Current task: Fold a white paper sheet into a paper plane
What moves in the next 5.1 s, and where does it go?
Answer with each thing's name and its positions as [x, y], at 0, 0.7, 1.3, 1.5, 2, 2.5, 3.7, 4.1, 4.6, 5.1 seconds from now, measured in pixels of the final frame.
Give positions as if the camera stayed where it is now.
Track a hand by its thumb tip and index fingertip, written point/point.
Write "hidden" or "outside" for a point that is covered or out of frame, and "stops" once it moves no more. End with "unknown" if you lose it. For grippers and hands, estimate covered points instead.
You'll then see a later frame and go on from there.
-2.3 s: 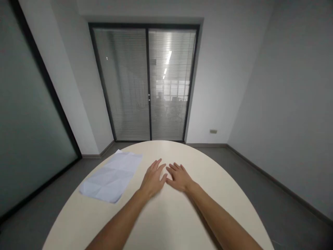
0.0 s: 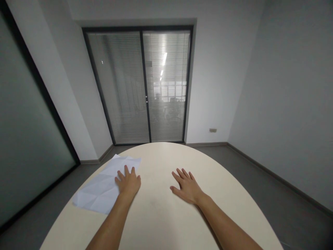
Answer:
white paper sheet: [107, 183] [107, 183] [153, 193] [172, 190] [174, 203] [172, 197] [168, 185] [167, 181] [163, 177] [166, 180]
left hand: [137, 176]/[132, 168] [132, 168]/[131, 172] [181, 202]/[181, 205] [171, 191]/[168, 179] [166, 190]/[167, 179] [166, 190]/[164, 177] [163, 190]/[164, 177] [163, 187]/[159, 175] [160, 185]/[157, 173] [165, 191]/[163, 178]

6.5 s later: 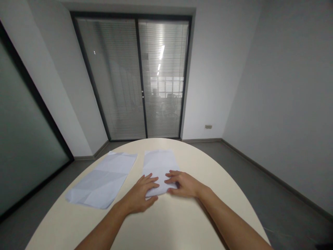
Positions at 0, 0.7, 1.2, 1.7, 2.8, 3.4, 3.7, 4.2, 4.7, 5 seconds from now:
white paper sheet: [161, 172] [160, 170] [161, 169] [161, 166] [160, 165] [160, 170] [161, 173] [156, 176] [162, 180] [162, 180]
left hand: [156, 198]/[160, 187] [150, 180]/[150, 184] [148, 177]/[147, 179] [147, 176]/[145, 180] [146, 176]/[146, 174] [144, 178]/[142, 166] [148, 181]/[148, 170] [156, 191]/[158, 177] stops
right hand: [169, 192]/[165, 182] [178, 179]/[177, 178] [178, 170]/[182, 176] [178, 166]/[179, 171] [177, 168]/[176, 166] [177, 169]/[177, 164] [177, 171]/[176, 165] [157, 188]/[154, 174] [167, 178]/[170, 166] [169, 175]/[169, 165]

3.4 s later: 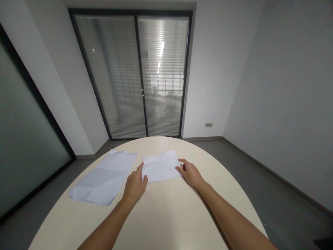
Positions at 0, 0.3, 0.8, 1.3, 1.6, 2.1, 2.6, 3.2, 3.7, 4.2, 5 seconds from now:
white paper sheet: [161, 167] [161, 171] [157, 173] [162, 178] [162, 177] [162, 174] [162, 170] [162, 170] [160, 171] [160, 179] [162, 170]
left hand: [144, 176]/[142, 163] [149, 178]/[149, 168] [156, 188]/[159, 175] [156, 190]/[158, 175] [156, 189]/[158, 174] [154, 183]/[154, 173] [157, 189]/[160, 178] [159, 192]/[160, 177] [157, 196]/[161, 197] [158, 194]/[162, 179] [157, 182]/[157, 174]
right hand: [177, 167]/[178, 161] [178, 168]/[177, 162] [158, 185]/[155, 171] [167, 175]/[171, 163] [170, 172]/[169, 163] [173, 172]/[171, 165] [166, 188]/[161, 174] [166, 190]/[161, 176] [166, 189]/[161, 177] [161, 185]/[159, 180] [161, 191]/[157, 175]

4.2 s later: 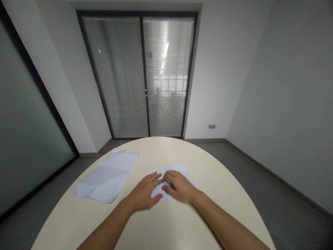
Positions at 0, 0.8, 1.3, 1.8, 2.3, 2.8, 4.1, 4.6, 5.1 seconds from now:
white paper sheet: [162, 181] [164, 172] [163, 173] [162, 170] [162, 169] [162, 168] [162, 170] [161, 173] [160, 177]
left hand: [160, 196]/[164, 180] [159, 184]/[160, 175] [161, 194]/[163, 181] [160, 189]/[161, 177] [160, 191]/[161, 179] [155, 181]/[157, 182] [150, 178]/[153, 175] [156, 181]/[159, 177] [156, 183]/[156, 176]
right hand: [163, 187]/[161, 182] [163, 193]/[159, 177] [165, 188]/[163, 173] [166, 188]/[165, 171] [164, 188]/[163, 184] [167, 181]/[165, 181] [170, 180]/[165, 180] [167, 189]/[162, 184] [166, 192]/[163, 175]

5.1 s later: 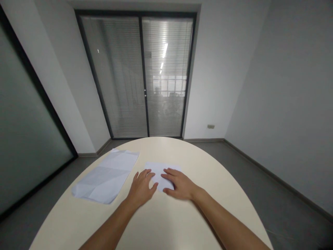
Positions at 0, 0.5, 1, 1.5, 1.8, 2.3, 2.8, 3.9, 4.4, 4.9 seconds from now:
white paper sheet: [160, 176] [161, 177] [161, 177] [162, 174] [162, 173] [163, 172] [163, 171] [163, 170] [159, 177] [160, 177]
left hand: [155, 183]/[155, 175] [154, 183]/[157, 177] [156, 186]/[157, 176] [154, 183]/[158, 177] [157, 187]/[159, 185] [158, 184]/[159, 186] [156, 185]/[160, 184] [160, 188]/[164, 189] [156, 181]/[156, 175] [158, 185]/[155, 174]
right hand: [165, 192]/[162, 175] [168, 188]/[163, 175] [168, 187]/[163, 174] [169, 196]/[163, 176] [169, 194]/[163, 183] [173, 188]/[168, 186] unknown

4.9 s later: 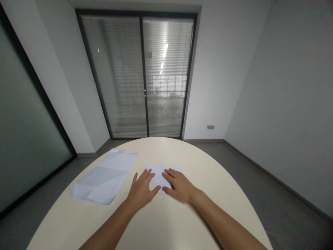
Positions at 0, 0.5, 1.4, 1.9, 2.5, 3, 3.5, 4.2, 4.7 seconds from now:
left hand: [157, 186]/[155, 175] [161, 188]/[160, 178] [157, 188]/[163, 184] [160, 187]/[162, 184] [162, 189]/[162, 180] [160, 190]/[162, 180] [157, 185]/[161, 180] [156, 179]/[157, 178] [152, 183]/[159, 181]
right hand: [164, 190]/[163, 173] [166, 186]/[163, 174] [173, 191]/[162, 181] [169, 192]/[163, 181] [167, 193]/[162, 176] [167, 189]/[165, 174] [168, 186]/[165, 176] [171, 177]/[169, 175] [173, 176]/[169, 168]

